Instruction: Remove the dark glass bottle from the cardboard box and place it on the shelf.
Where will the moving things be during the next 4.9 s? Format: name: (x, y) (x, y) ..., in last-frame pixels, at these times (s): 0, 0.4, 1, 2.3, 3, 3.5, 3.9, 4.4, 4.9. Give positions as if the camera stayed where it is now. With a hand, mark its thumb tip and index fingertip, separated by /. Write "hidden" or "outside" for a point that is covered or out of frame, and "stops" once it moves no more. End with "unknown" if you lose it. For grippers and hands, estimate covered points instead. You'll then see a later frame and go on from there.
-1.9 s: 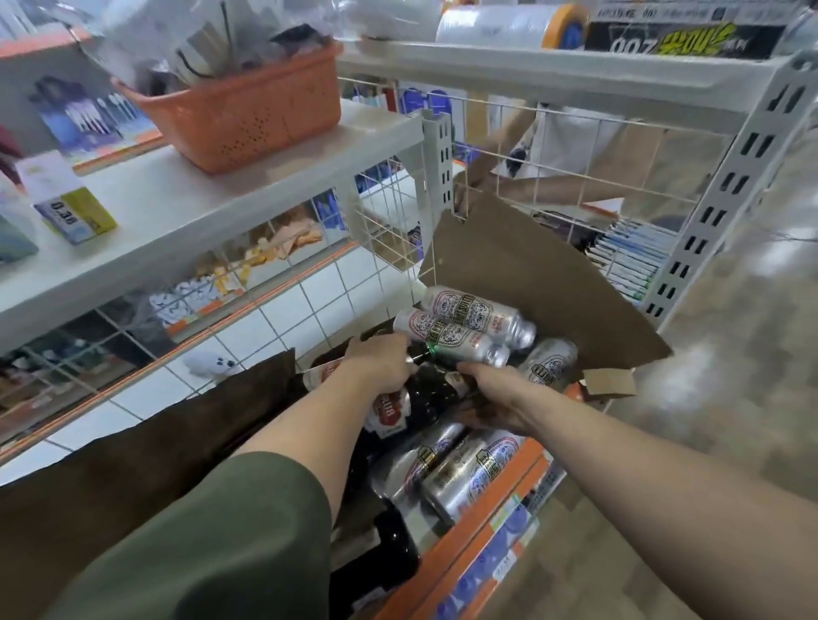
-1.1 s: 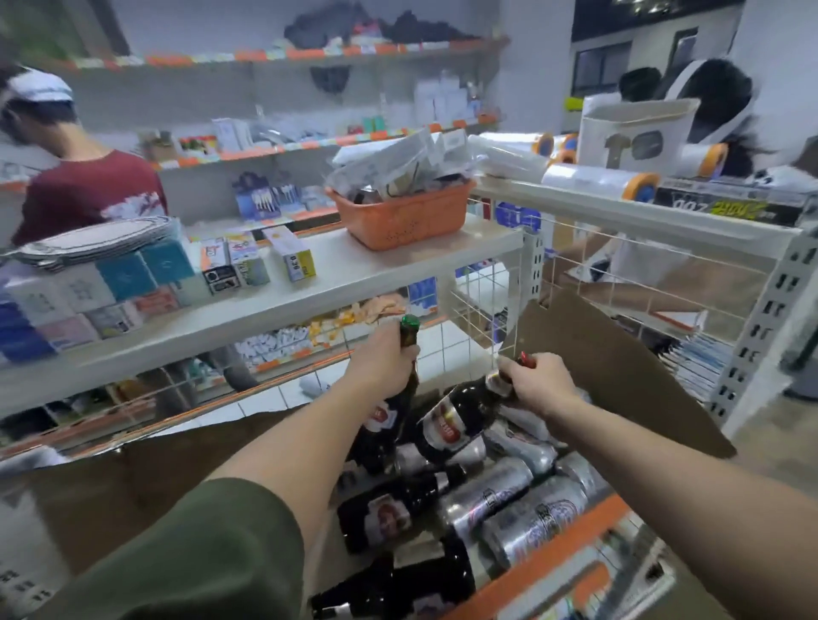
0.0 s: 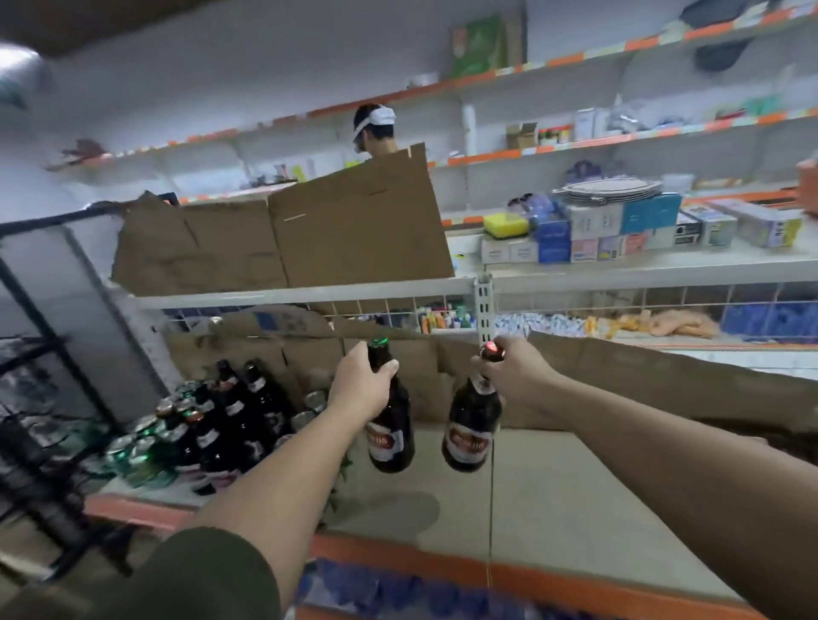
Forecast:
dark glass bottle with green cap: (389, 422) (386, 399) (389, 397) (387, 404) hidden hidden hidden hidden hidden
dark glass bottle with red cap: (472, 419) (443, 397) (419, 397) (423, 407) hidden hidden hidden hidden (424, 383)
dark glass bottle with purple cap: (755, 482) (755, 482) (755, 482) (755, 482) (755, 482) (755, 482) (725, 451) (725, 449) (582, 432)
dark glass bottle with green cap: (810, 591) (810, 591) (810, 591) (810, 591) (810, 591) (810, 591) outside outside (676, 471)
left hand: (394, 357)/(380, 357) (390, 356)/(379, 358) (401, 369)/(395, 358) (410, 379)/(400, 362) (532, 349)/(531, 342) (636, 418)/(638, 408) (670, 451)/(666, 426) (689, 452)/(668, 442) (581, 389)/(562, 391)
right hand: (478, 358)/(486, 361) (437, 356)/(437, 357) (417, 367)/(419, 361) (418, 378)/(435, 355) (581, 414)/(605, 413) (740, 481)/(754, 462) (753, 504)/(773, 516) (737, 542)/(743, 530) (640, 374)/(655, 387)

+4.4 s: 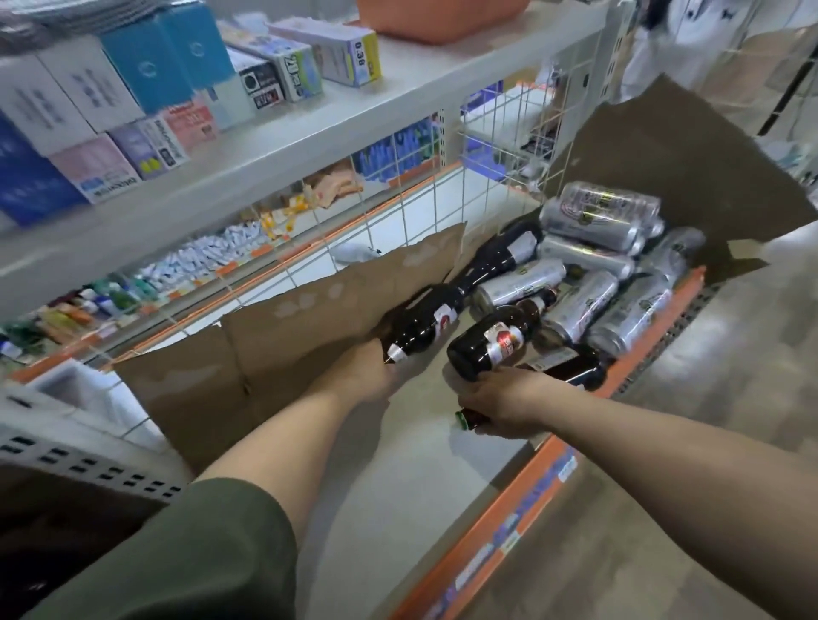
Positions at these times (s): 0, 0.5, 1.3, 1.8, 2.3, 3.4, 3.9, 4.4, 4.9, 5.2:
dark glass bottle with purple cap: (423, 323) (288, 449) outside outside outside hidden hidden hidden hidden hidden
dark glass bottle with green cap: (550, 380) (403, 408) outside outside outside hidden hidden hidden hidden hidden
left hand: (405, 367)/(385, 365) (256, 415)/(235, 427) outside outside outside (203, 508)/(209, 448) (476, 345)/(458, 328) (481, 280)/(463, 266) (470, 285)/(464, 288) (475, 281)/(468, 279)
right hand: (474, 428)/(471, 409) (315, 354)/(341, 358) outside outside outside (330, 479)/(379, 432) (574, 335)/(581, 292) (575, 285)/(559, 254) (559, 292)/(532, 283) (545, 297)/(537, 297)

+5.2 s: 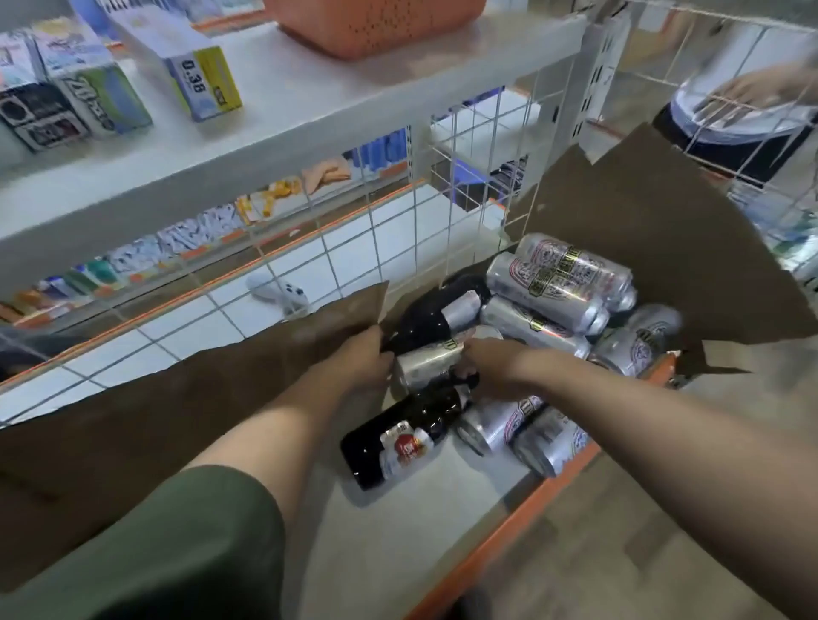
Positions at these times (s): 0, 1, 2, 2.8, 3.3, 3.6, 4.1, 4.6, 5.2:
dark glass bottle with blue cap: (437, 314) (354, 344) outside outside outside outside outside outside outside
dark glass bottle with orange cap: (403, 437) (364, 433) outside outside outside outside outside outside outside
left hand: (394, 353)/(389, 347) (310, 330)/(314, 329) outside unknown
right hand: (472, 386)/(465, 382) (378, 384)/(397, 374) outside/(9, 596) outside outside outside outside outside outside

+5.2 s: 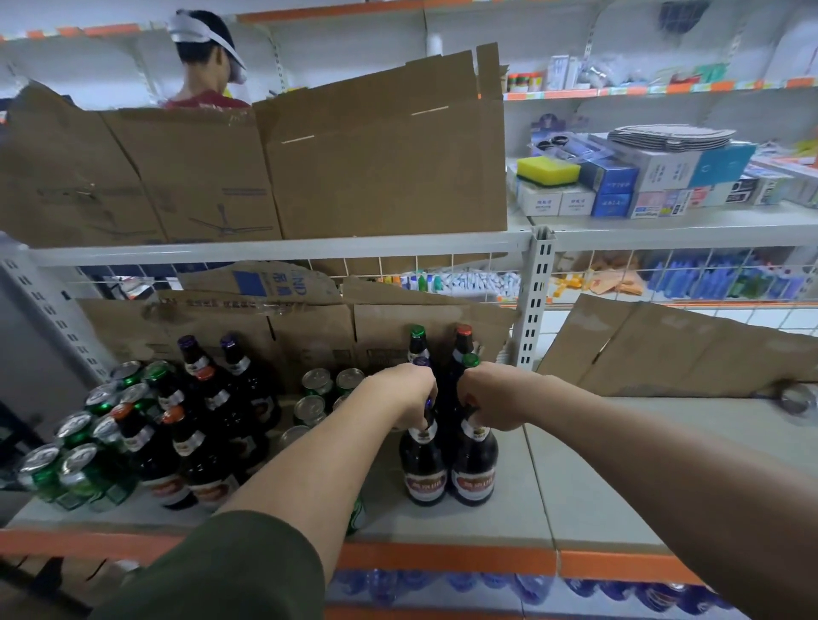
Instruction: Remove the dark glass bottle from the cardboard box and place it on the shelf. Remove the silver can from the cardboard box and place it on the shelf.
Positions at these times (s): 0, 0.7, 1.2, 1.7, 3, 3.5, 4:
left hand: (423, 421)/(426, 406) (425, 425)/(427, 409) (424, 423)/(429, 408) (423, 423)/(428, 408) outside outside outside
right hand: (478, 409)/(485, 413) (473, 418)/(476, 411) (471, 419)/(473, 406) (474, 422)/(474, 409) outside outside outside

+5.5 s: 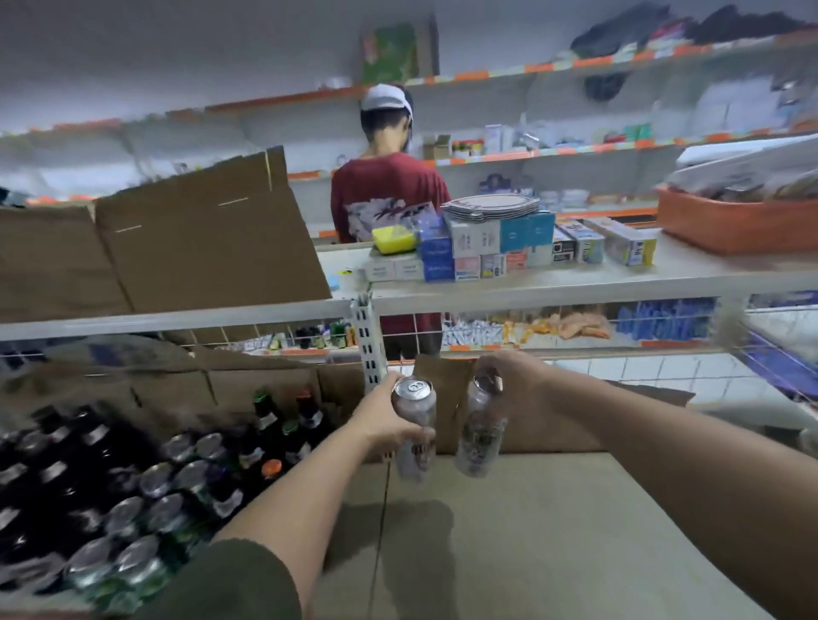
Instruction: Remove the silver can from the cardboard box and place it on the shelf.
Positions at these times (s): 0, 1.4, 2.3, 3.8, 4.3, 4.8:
silver can: (482, 426) (453, 435) (454, 426) stops
silver can: outside outside outside (661, 557) (547, 449) (425, 423)
silver can: outside outside outside (708, 520) (621, 418) (508, 429)
left hand: (434, 437)/(415, 391) (418, 448)/(420, 410) (492, 407)/(491, 388) (634, 537)/(642, 505) (538, 460)/(548, 433) (438, 458)/(433, 409)
right hand: (483, 407)/(487, 391) (457, 434)/(444, 401) (557, 467)/(574, 418) (718, 530)/(751, 537) (618, 413)/(631, 390) (504, 433)/(515, 414)

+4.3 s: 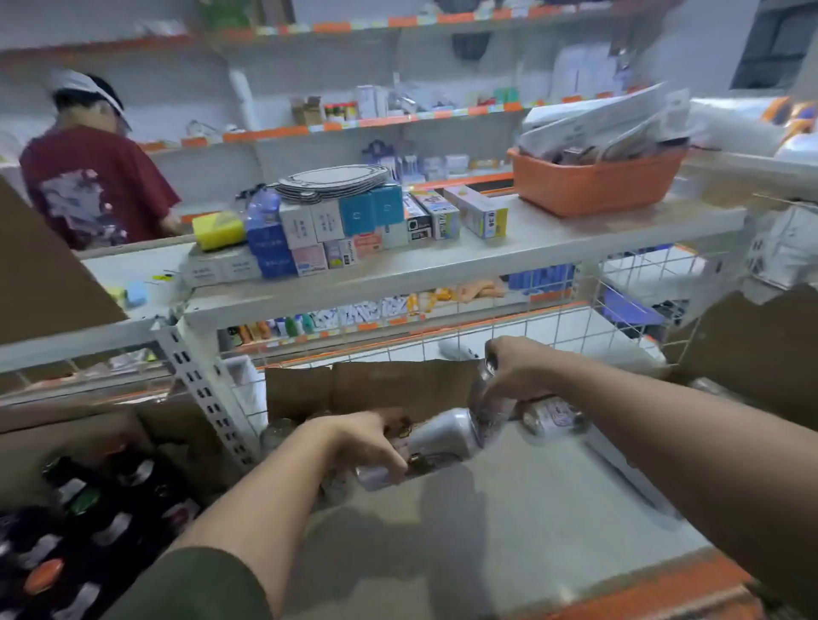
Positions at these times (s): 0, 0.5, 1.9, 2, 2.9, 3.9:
silver can: (422, 447) (258, 465) (269, 509) (270, 507) (253, 516) hidden
silver can: (491, 399) (354, 455) (307, 499) (306, 499) (301, 500) hidden
left hand: (401, 473)/(415, 435) (280, 505)/(277, 440) (291, 514)/(294, 474) (288, 511)/(291, 463) (284, 479)/(276, 446) (637, 450)/(637, 428)
right hand: (479, 404)/(491, 376) (355, 457)/(371, 428) (319, 494)/(317, 437) (322, 496)/(317, 430) (317, 503)/(325, 420) (738, 472)/(732, 436)

